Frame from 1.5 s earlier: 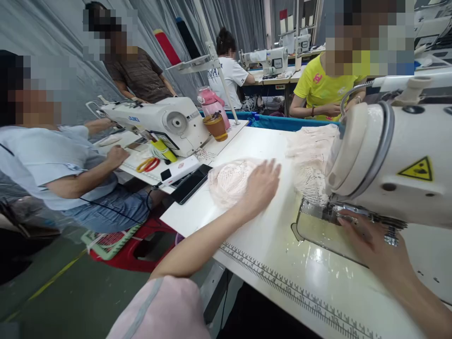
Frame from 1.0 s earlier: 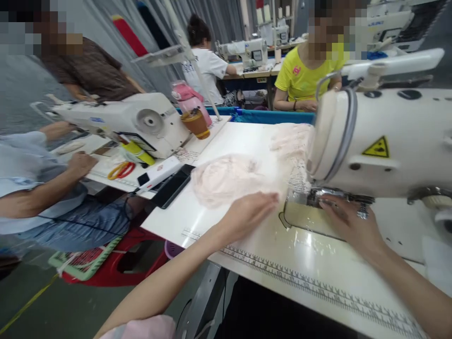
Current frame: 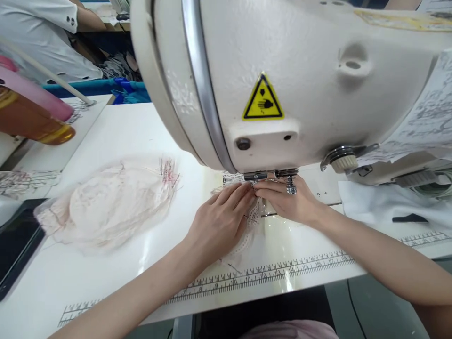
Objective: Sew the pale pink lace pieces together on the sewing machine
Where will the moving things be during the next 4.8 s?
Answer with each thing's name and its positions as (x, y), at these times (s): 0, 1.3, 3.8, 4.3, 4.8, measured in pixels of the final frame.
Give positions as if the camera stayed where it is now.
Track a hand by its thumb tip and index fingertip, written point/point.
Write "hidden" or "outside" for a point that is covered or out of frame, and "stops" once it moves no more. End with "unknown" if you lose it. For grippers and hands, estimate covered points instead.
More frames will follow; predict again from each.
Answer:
pale pink lace piece: (247, 224) (239, 212) (244, 200) (249, 204) (245, 202)
left hand: (243, 210)/(255, 191) (243, 203)/(251, 185) (248, 219)/(248, 201) (242, 230)/(250, 215) (238, 210)/(240, 212)

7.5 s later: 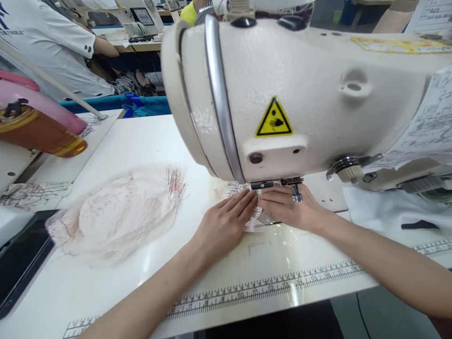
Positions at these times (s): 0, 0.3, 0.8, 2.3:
pale pink lace piece: (253, 207) (248, 206) (247, 205) (250, 195)
right hand: (271, 200)/(261, 206) (266, 205)/(255, 209) (263, 206)/(250, 211) (267, 199)/(258, 198)

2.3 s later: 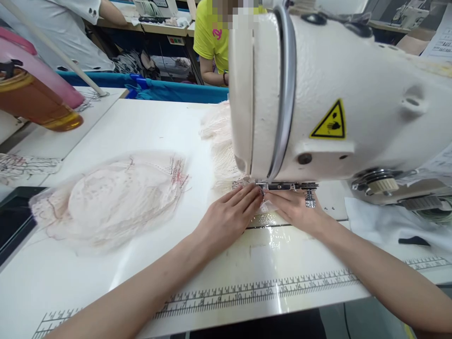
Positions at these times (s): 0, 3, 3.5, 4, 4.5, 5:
pale pink lace piece: (256, 195) (248, 200) (250, 200) (250, 203) (252, 201) (252, 199)
left hand: (252, 209)/(262, 196) (257, 237)/(257, 225) (256, 236)/(259, 224) (259, 229)/(254, 220) (258, 219)/(253, 224) (257, 221)/(255, 224)

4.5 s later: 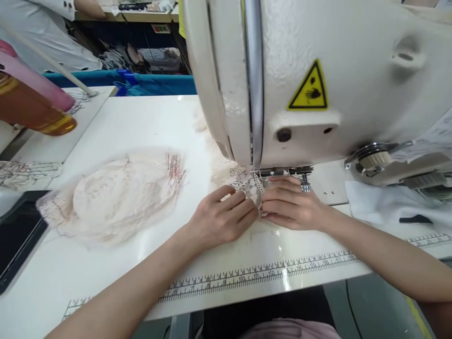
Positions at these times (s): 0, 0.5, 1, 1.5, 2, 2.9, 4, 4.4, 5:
pale pink lace piece: (249, 190) (248, 188) (252, 196) (249, 197) (248, 197) (253, 194) (244, 181) (242, 176) (239, 174)
left hand: (256, 208)/(251, 212) (256, 209)/(253, 212) (252, 207)/(261, 184) (245, 208)/(260, 187) (243, 207)/(261, 186) (252, 208)/(261, 185) (250, 199)/(255, 195) (248, 193)/(252, 191) (249, 195)/(253, 185)
right hand: (264, 214)/(264, 211) (266, 211)/(265, 215) (264, 210)/(256, 214) (259, 213)/(254, 217) (259, 211)/(255, 216) (274, 194)/(268, 204) (267, 199)/(256, 204) (262, 196)/(256, 202) (268, 189)/(258, 190)

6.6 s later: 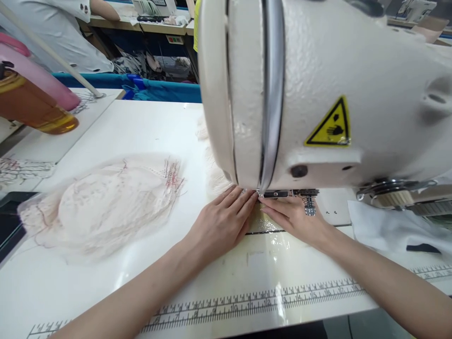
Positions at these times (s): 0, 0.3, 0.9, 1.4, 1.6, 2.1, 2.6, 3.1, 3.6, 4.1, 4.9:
pale pink lace piece: (102, 206) (102, 206) (102, 206) (102, 206) (99, 213) (128, 203) hidden (240, 262) (254, 249) (251, 236) (251, 236)
left hand: (250, 214)/(259, 198) (253, 212)/(257, 197) (251, 212)/(255, 193) (243, 209)/(246, 194) (168, 193)/(173, 194) (117, 196)/(123, 198) unknown
right hand: (266, 210)/(257, 202) (264, 211)/(259, 199) (265, 206)/(261, 195) (271, 204)/(274, 203) (271, 206)/(273, 205) (274, 203)/(273, 203) (274, 205)/(273, 204) (276, 195)/(274, 199) (280, 201)/(266, 201) (268, 203)/(257, 194) unknown

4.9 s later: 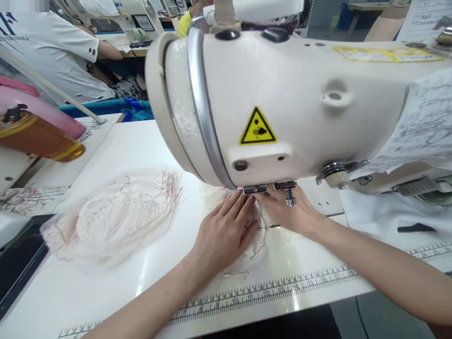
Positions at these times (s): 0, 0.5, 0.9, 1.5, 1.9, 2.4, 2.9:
pale pink lace piece: (246, 234) (246, 234) (242, 220) (249, 219) (245, 218) (254, 223) (250, 223)
left hand: (257, 222)/(255, 197) (258, 232)/(259, 210) (226, 266)/(234, 255) (247, 228)/(252, 231) (247, 233)/(252, 231) (252, 247)/(251, 234) (248, 240)/(251, 234)

